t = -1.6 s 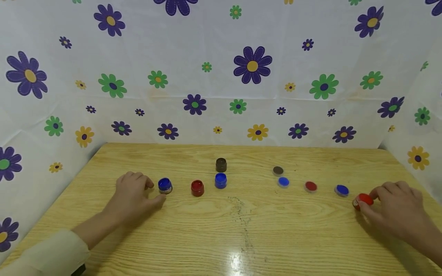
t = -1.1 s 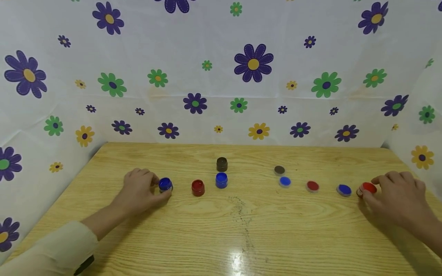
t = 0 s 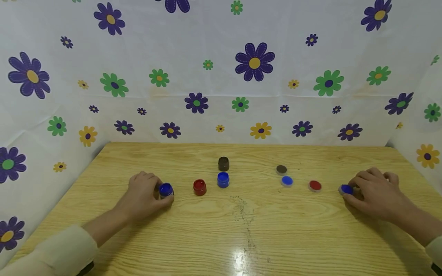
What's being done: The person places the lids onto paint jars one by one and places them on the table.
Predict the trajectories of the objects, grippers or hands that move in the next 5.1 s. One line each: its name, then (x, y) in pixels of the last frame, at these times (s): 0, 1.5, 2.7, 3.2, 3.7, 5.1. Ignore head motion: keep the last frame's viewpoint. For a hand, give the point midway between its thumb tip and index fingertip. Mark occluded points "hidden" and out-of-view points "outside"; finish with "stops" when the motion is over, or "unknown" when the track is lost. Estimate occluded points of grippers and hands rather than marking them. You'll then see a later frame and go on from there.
dark blue paint jar: (166, 192) (211, 219) (243, 221) (243, 222) (244, 223) (250, 228)
dark blue lid: (347, 189) (292, 215) (265, 208) (260, 214) (256, 214) (251, 226)
left hand: (164, 191) (205, 217) (235, 219) (235, 218) (236, 219) (240, 224)
right hand: (331, 189) (280, 214) (255, 207) (250, 212) (247, 211) (242, 222)

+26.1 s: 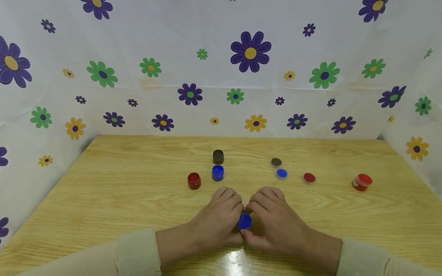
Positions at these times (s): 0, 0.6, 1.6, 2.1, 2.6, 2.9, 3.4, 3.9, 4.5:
dark blue paint jar: (244, 223) (281, 211) (320, 196) (330, 181) stops
dark blue lid: (244, 221) (282, 208) (322, 193) (332, 178) stops
dark red paint jar: (194, 181) (194, 181) (194, 181) (194, 181) (195, 180) (193, 185) (187, 191) (193, 194) (209, 210)
dark red lid: (309, 178) (309, 178) (309, 178) (309, 178) (309, 178) (309, 178) (308, 178) (304, 187) (279, 211)
left hand: (234, 219) (213, 210) (182, 192) (185, 183) (189, 182) (187, 186) (183, 192) (188, 194) (202, 208)
right hand: (235, 216) (272, 207) (310, 193) (319, 179) (315, 171) (301, 172) (298, 178) (291, 186) (268, 208)

